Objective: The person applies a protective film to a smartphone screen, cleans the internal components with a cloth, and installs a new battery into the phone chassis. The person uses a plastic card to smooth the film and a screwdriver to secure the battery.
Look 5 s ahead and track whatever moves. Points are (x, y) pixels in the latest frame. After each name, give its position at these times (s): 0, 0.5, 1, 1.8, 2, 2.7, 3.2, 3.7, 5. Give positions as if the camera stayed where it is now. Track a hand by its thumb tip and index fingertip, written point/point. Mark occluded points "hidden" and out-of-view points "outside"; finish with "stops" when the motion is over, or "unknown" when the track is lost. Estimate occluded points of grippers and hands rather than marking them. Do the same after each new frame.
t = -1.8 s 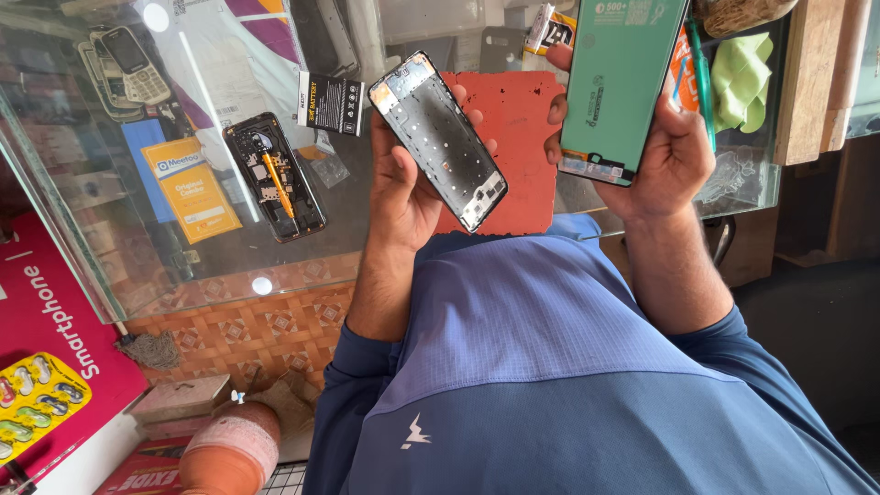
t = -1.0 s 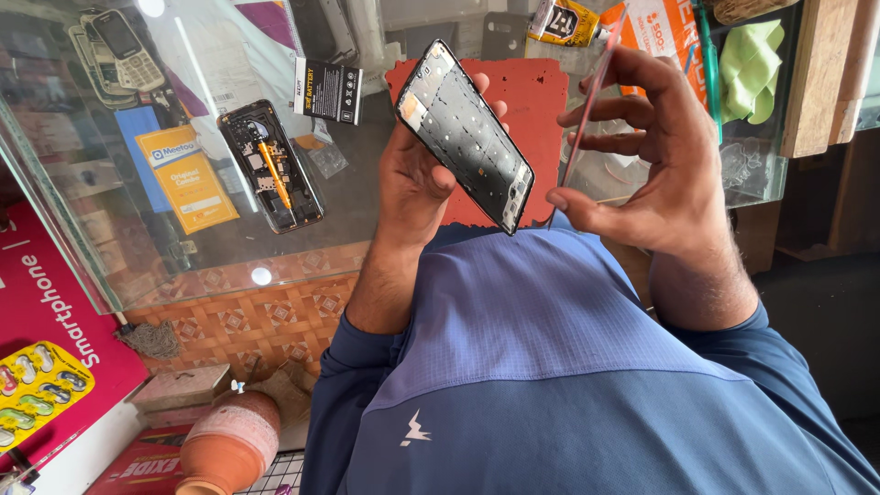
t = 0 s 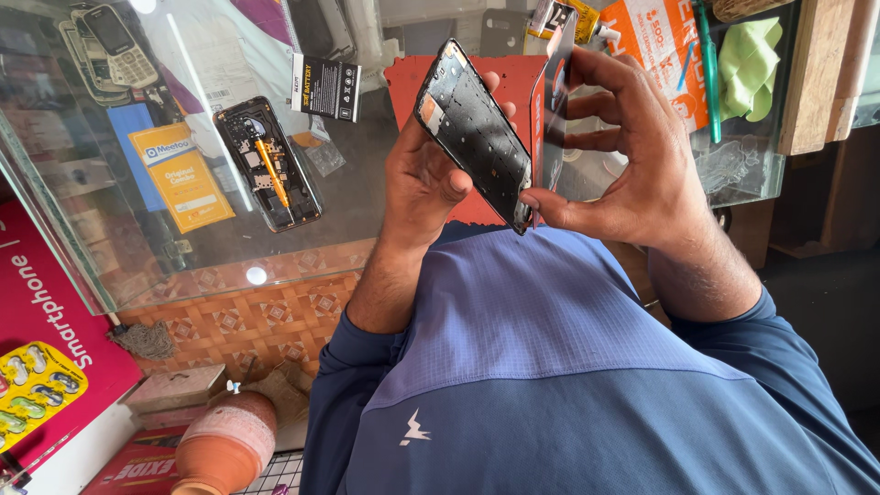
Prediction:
smartphone chassis with exposed circuitry: (474, 136) (479, 135) (484, 137) (488, 148) (488, 148) (488, 162) (487, 199) (497, 244) (496, 243)
replacement phone screen with black and orange film: (550, 121) (535, 124) (522, 142) (517, 156) (517, 156) (515, 173) (502, 201) (510, 243) (509, 243)
left hand: (466, 186)/(461, 87) (477, 185)/(462, 83) (496, 195)/(462, 86) (513, 221)/(480, 96) (513, 224)/(481, 99) (506, 245)/(476, 111) (488, 270)/(461, 122) (501, 300)/(479, 223) (505, 298)/(477, 222)
right hand: (530, 200)/(580, 60) (519, 202)/(568, 57) (516, 213)/(536, 66) (521, 224)/(528, 90) (520, 225)/(529, 102) (516, 239)/(528, 143) (509, 254)/(507, 190) (508, 256)/(520, 222) (508, 267)/(514, 221)

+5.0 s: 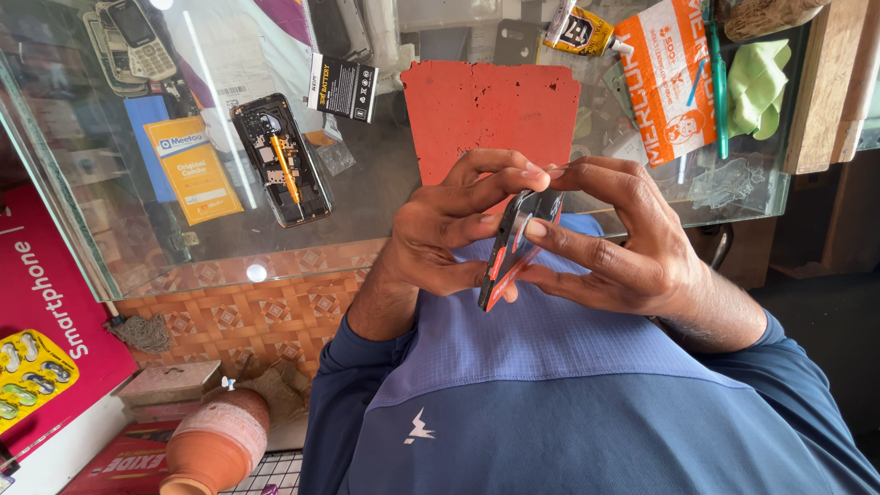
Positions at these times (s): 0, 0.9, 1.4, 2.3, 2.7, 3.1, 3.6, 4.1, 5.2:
smartphone chassis with exposed circuitry: (509, 245) (512, 235) (516, 210) (490, 160) (493, 163) (493, 165) (487, 162) (486, 161) (495, 159)
replacement phone screen with black and orange film: (521, 245) (524, 235) (532, 211) (490, 158) (493, 161) (493, 163) (487, 158) (486, 157) (495, 155)
left hand: (514, 300)/(495, 221) (515, 293)/(502, 205) (524, 281)/(508, 179) (426, 141)/(493, 92) (426, 146)/(504, 97) (429, 146)/(498, 97) (438, 160)/(467, 87) (453, 176)/(454, 94) (471, 189)/(446, 97)
right hand: (518, 270)/(528, 224) (522, 272)/(527, 217) (521, 271)/(532, 192) (537, 270)/(540, 196) (544, 246)/(545, 206) (545, 238)/(549, 212) (535, 268)/(541, 201) (545, 235)/(543, 208) (549, 233)/(558, 217)

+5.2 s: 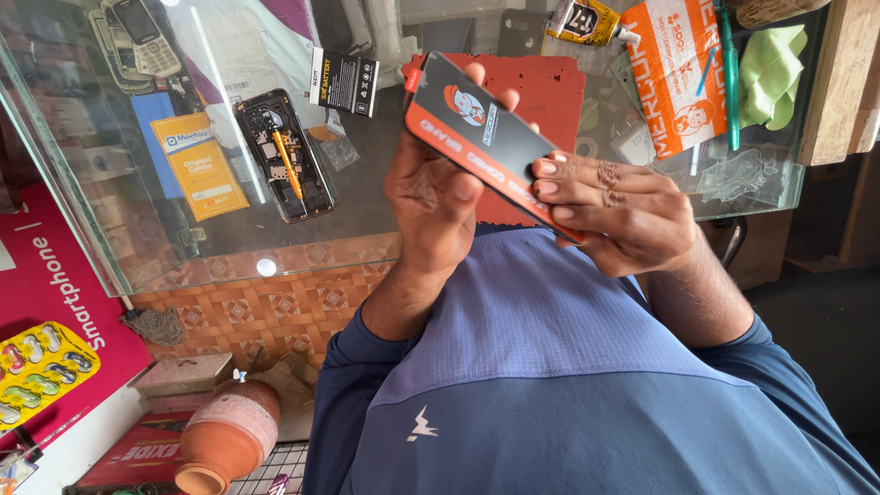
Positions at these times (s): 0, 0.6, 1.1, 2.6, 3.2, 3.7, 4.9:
smartphone chassis with exposed circuitry: (495, 151) (471, 140) (477, 164) (502, 195) (508, 190) (508, 182) (507, 174)
replacement phone screen with black and orange film: (495, 147) (468, 155) (473, 177) (508, 203) (511, 202) (506, 197) (503, 188)
left hand: (470, 183)/(444, 87) (448, 158)/(402, 85) (457, 181)/(382, 95) (534, 214)/(513, 169) (528, 216)/(516, 163) (510, 195)/(519, 171) (481, 178)/(481, 125)
right hand: (553, 227)/(561, 211) (643, 229)/(646, 195) (567, 219)/(581, 201) (574, 213)/(609, 152) (549, 199)/(568, 176) (563, 240)/(559, 188) (642, 216)/(617, 127)

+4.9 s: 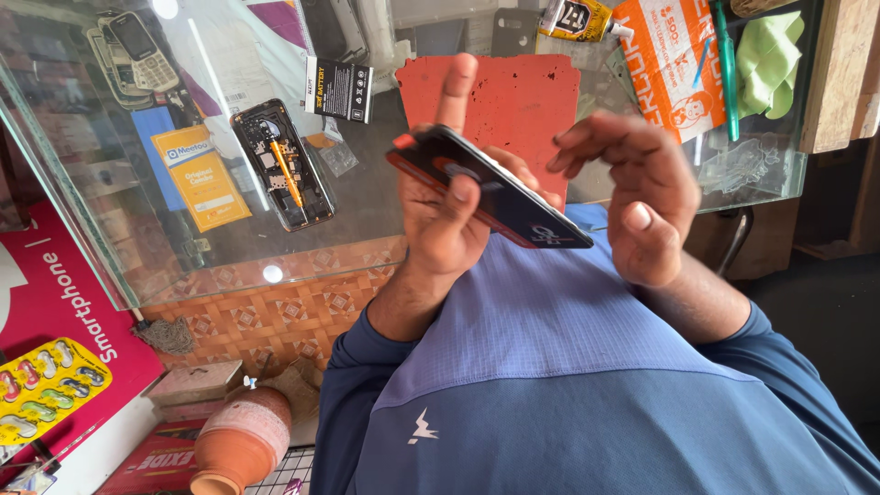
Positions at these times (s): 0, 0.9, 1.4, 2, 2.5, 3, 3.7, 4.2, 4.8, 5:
smartphone chassis with exposed circuitry: (495, 176) (529, 144) (559, 197) (562, 238) (560, 241) (559, 238) (558, 226) (552, 210) (546, 226) (551, 230)
replacement phone screen with black and orange film: (491, 190) (528, 159) (558, 206) (564, 245) (563, 246) (561, 243) (561, 230) (554, 215) (554, 232) (557, 236)
left hand: (469, 181)/(467, 128) (435, 161)/(427, 110) (541, 250)/(546, 152) (562, 242)/(562, 217) (555, 238)/(561, 218) (555, 239)/(561, 214) (551, 230)/(557, 197) (545, 202)/(554, 177) (533, 238)/(543, 206) (538, 242)/(544, 214)
right hand: (633, 213)/(605, 124) (595, 176)/(621, 163) (562, 201)/(583, 180) (604, 238)/(614, 209) (604, 236)/(613, 210) (602, 232)/(610, 206) (555, 229)/(572, 233) (535, 226)/(546, 188) (620, 233)/(617, 183) (595, 222)/(607, 190)

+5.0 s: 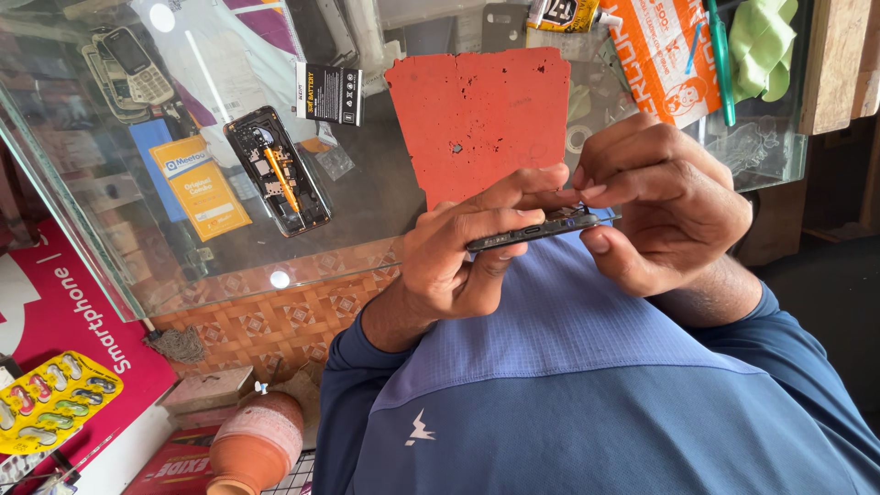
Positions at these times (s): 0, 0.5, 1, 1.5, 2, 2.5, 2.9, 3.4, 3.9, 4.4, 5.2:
smartphone chassis with exposed circuitry: (539, 227) (505, 219) (461, 148) (498, 137) (558, 150) (559, 152) (558, 153) (511, 95) (521, 119) (496, 135) (485, 132)
replacement phone screen with black and orange film: (545, 232) (505, 226) (458, 164) (498, 151) (560, 168) (561, 170) (560, 170) hidden hidden hidden hidden
left hand: (526, 240)/(531, 211) (472, 235)/(499, 206) (370, 136)/(393, 103) (401, 155)/(408, 118) (505, 201)/(493, 161) (507, 200)/(498, 175) (504, 197)/(493, 172) (479, 156)/(484, 146) (525, 217)/(482, 148) (484, 173)/(445, 108) (483, 168)/(426, 97)
right hand: (583, 217)/(594, 185) (613, 241)/(604, 144) (556, 255)/(554, 195) (594, 164)/(611, 143) (574, 147)/(614, 102) (578, 146)/(615, 119) (583, 144)/(614, 113) (553, 121)/(522, 97) (538, 115)/(523, 68) (491, 122)/(467, 92) (541, 120)/(542, 82)

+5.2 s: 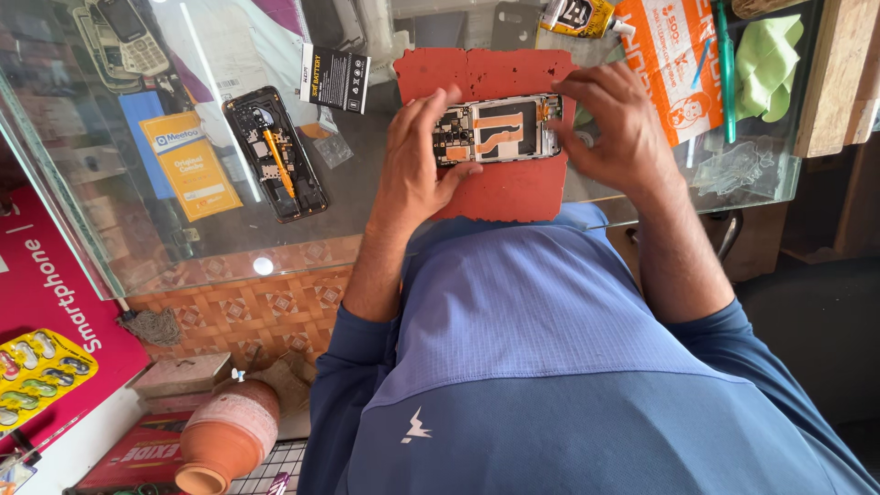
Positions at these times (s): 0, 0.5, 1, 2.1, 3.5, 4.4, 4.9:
left hand: (491, 167)/(441, 89) (428, 153)/(421, 141) (443, 157)/(426, 142) (443, 157)/(428, 142) (424, 134)/(431, 130) (432, 144)/(431, 130) (429, 145)/(432, 131)
right hand: (552, 124)/(558, 86) (483, 141)/(484, 127) (444, 140)/(448, 127) (450, 138)/(458, 122) (499, 116)/(484, 100) (498, 116)/(484, 99) (468, 179)/(459, 103)

